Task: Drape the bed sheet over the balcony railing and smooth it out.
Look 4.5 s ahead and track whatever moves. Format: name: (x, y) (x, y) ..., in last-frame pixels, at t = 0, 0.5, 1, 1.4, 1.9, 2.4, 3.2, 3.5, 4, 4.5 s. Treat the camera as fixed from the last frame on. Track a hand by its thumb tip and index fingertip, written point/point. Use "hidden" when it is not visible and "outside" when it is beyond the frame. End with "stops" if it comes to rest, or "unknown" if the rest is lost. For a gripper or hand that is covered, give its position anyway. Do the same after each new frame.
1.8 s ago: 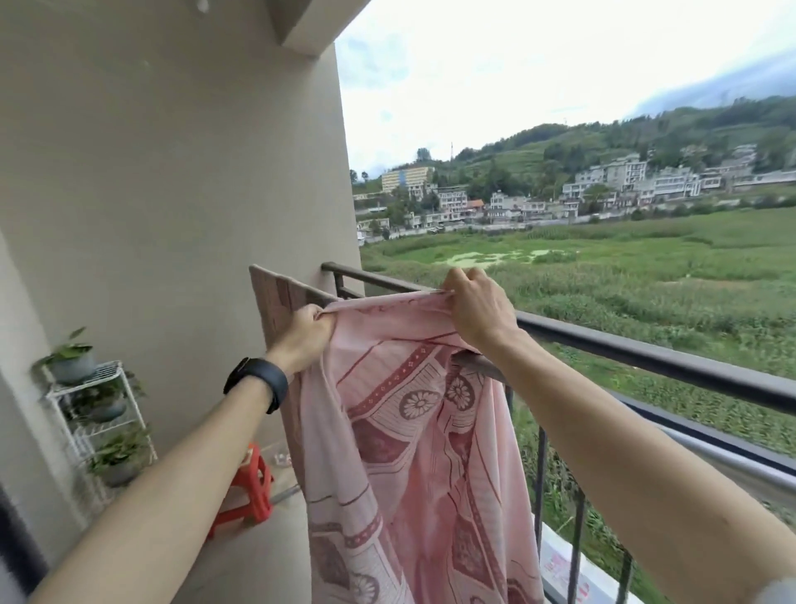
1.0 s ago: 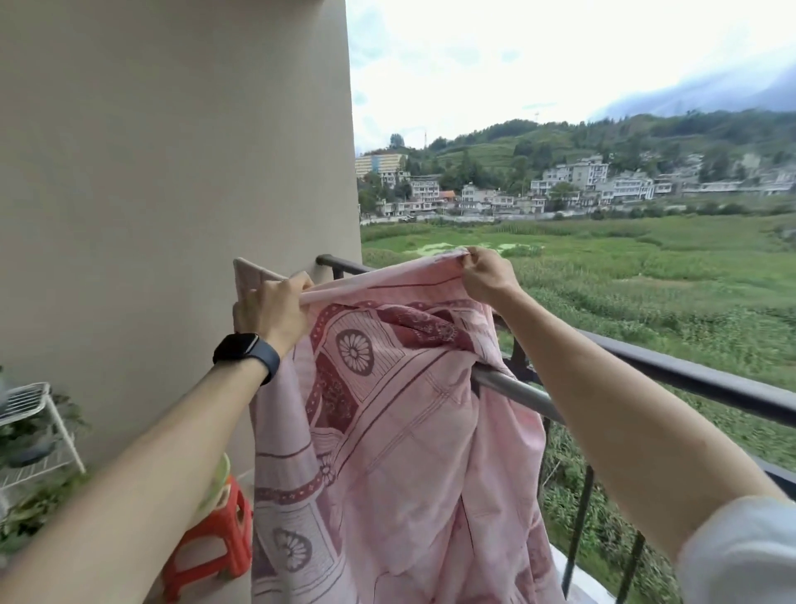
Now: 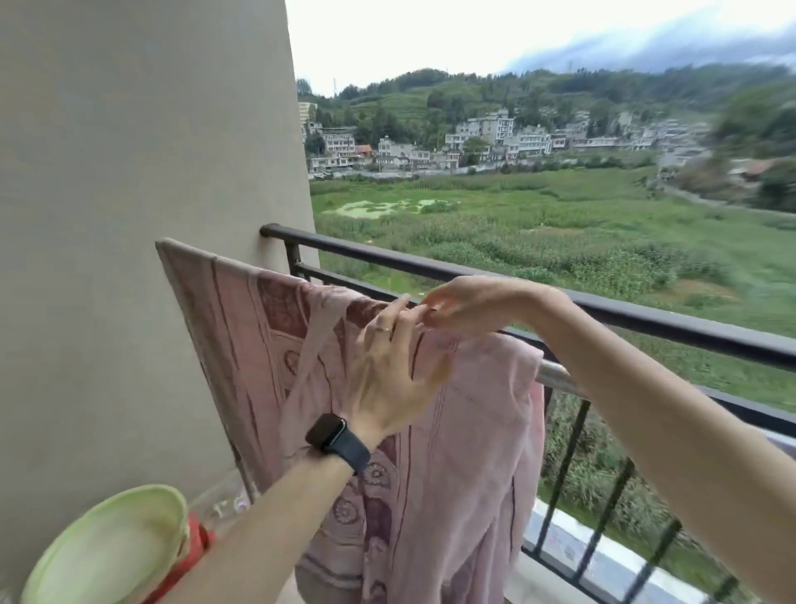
pink patterned bed sheet: (373, 430) (494, 505) outside outside outside hidden hidden hidden hidden hidden
left hand: (450, 350)/(424, 306) (593, 424)/(568, 413) (640, 393)/(671, 431) (653, 499)/(620, 480) outside unknown
right hand: (419, 317)/(416, 321) (653, 398)/(640, 392) (680, 455)/(661, 401) (753, 489)/(728, 468) outside outside unknown

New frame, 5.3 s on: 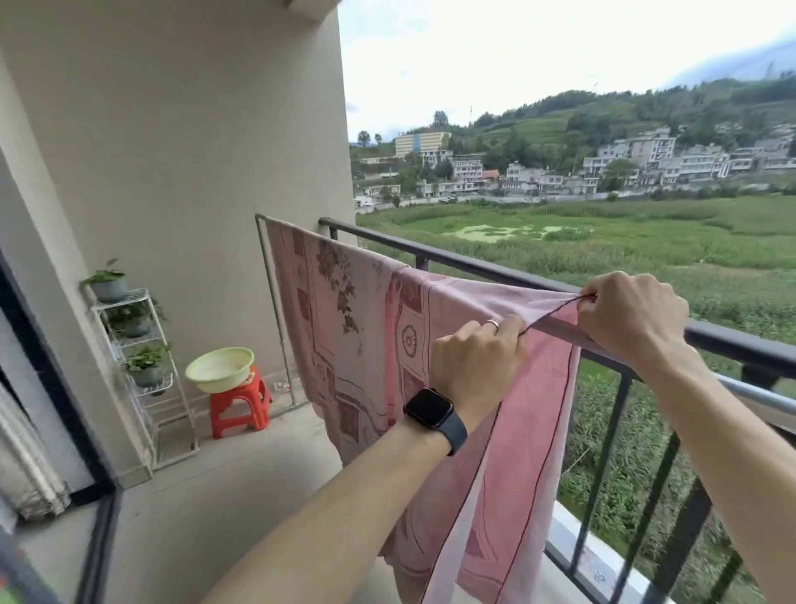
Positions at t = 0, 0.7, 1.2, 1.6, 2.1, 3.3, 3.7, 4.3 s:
pink patterned bed sheet: (398, 380) (397, 431) (375, 356) (334, 328) (260, 290) (407, 292) stops
left hand: (514, 334)/(508, 340) (616, 429)/(604, 440) (554, 407)/(542, 411) (489, 356)/(496, 349) (370, 265)/(378, 253) (250, 226)/(258, 204) (139, 269)/(150, 262) (98, 196)/(105, 189)
right hand: (600, 301)/(589, 310) (720, 349)/(691, 331) (637, 329)/(621, 309) (525, 316)/(522, 316) (414, 275)/(407, 258) (257, 215)/(262, 201) (156, 263)/(158, 265) (136, 188)/(136, 187)

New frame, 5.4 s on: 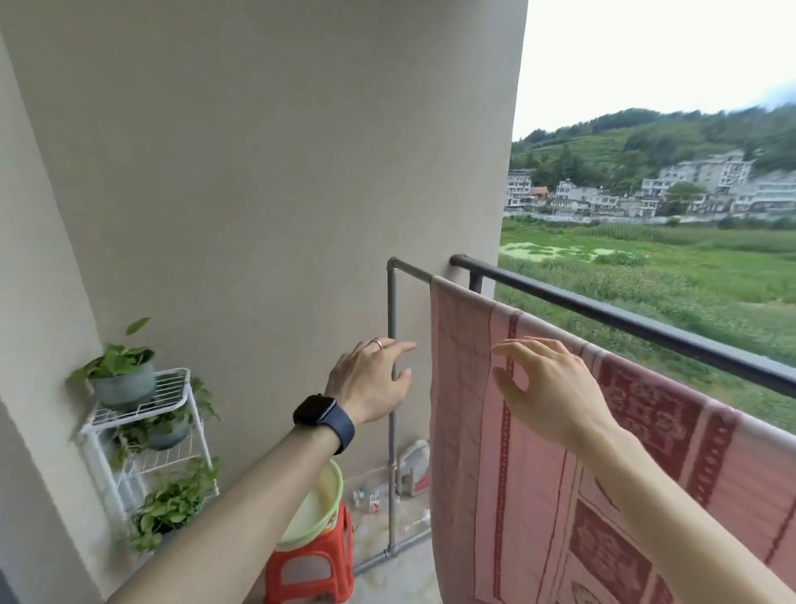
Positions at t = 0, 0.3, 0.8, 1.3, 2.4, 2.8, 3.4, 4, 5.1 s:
pink patterned bed sheet: (609, 479) (609, 479) (642, 512) outside outside outside outside hidden hidden
left hand: (407, 365)/(414, 338) (445, 338)/(440, 317) (529, 343)/(522, 351) (545, 487)/(544, 482) outside outside outside outside outside
right hand: (497, 367)/(492, 347) (499, 332)/(513, 308) (563, 355)/(575, 364) (599, 514)/(601, 501) outside outside outside outside outside

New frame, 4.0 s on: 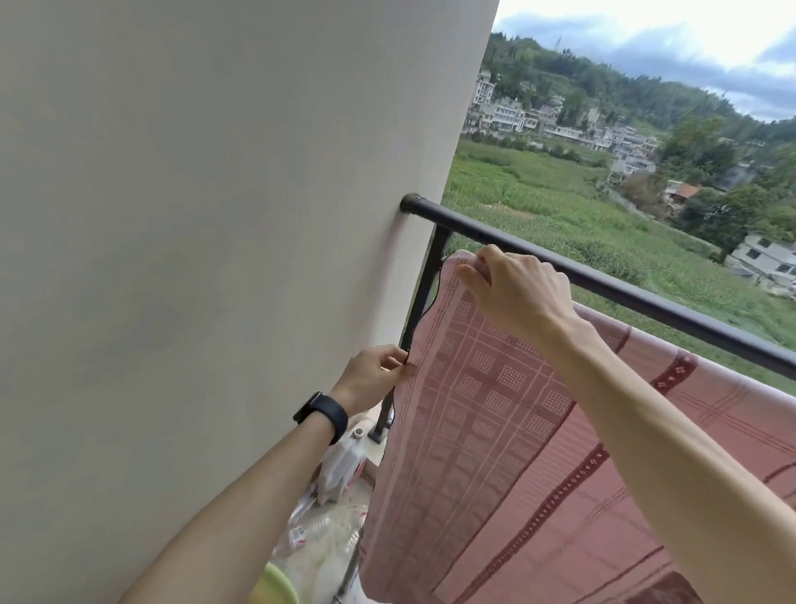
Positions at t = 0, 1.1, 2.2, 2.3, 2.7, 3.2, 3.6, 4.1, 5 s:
pink patterned bed sheet: (566, 455) (596, 529) outside outside outside outside outside outside outside
left hand: (416, 367)/(416, 368) (480, 442)/(478, 426) outside/(510, 582) outside outside/(635, 601) (632, 600)/(627, 593) outside outside unknown
right hand: (463, 258)/(484, 267) (505, 390)/(526, 399) (609, 583)/(646, 550) outside/(681, 583) outside outside outside unknown

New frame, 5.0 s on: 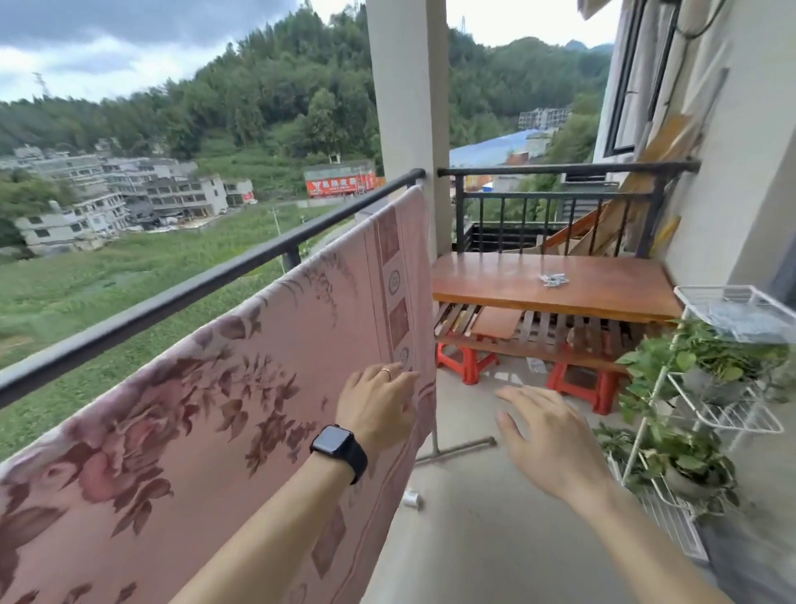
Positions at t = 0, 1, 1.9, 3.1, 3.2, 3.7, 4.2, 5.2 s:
pink patterned bed sheet: (267, 423) (267, 423) (432, 229) (453, 218) (455, 216) (455, 212) (458, 220) (449, 216)
left hand: (407, 398)/(421, 367) (426, 187)/(423, 176) (422, 174)/(418, 178) (421, 175)/(418, 176) (425, 176)/(420, 175) (426, 181)/(413, 171) (405, 204)/(392, 186) (430, 173)/(423, 179)
right hand: (503, 414)/(496, 393) (464, 203)/(457, 199) (430, 218)/(418, 216) (429, 175)/(422, 177) (425, 176)/(424, 174) (426, 173)/(414, 170) (420, 203)/(409, 181) (430, 222)/(428, 227)

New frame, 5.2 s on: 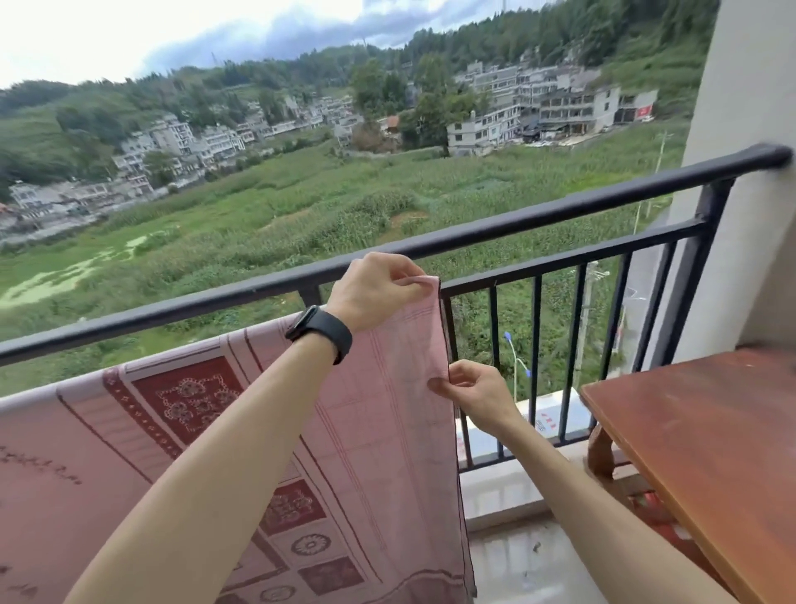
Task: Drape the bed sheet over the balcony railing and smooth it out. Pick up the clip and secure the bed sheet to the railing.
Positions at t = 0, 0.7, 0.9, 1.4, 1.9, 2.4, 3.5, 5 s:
pink patterned bed sheet: (261, 467) (254, 456) (249, 453) (249, 453) (249, 453) (249, 453) (249, 453) (261, 458)
white plastic clip: hidden hidden hidden outside outside outside (748, 486) (419, 256)
white plastic clip: hidden hidden hidden outside outside outside (789, 489) (464, 276)
left hand: (438, 281)/(428, 286) (431, 276)/(441, 273) (466, 321)/(476, 293) (723, 603)/(729, 573) outside outside (790, 496)/(766, 487) (440, 261)/(436, 267)
right hand: (425, 383)/(434, 384) (424, 372)/(441, 372) (491, 386)/(492, 371) outside outside outside outside (480, 278)/(471, 271)

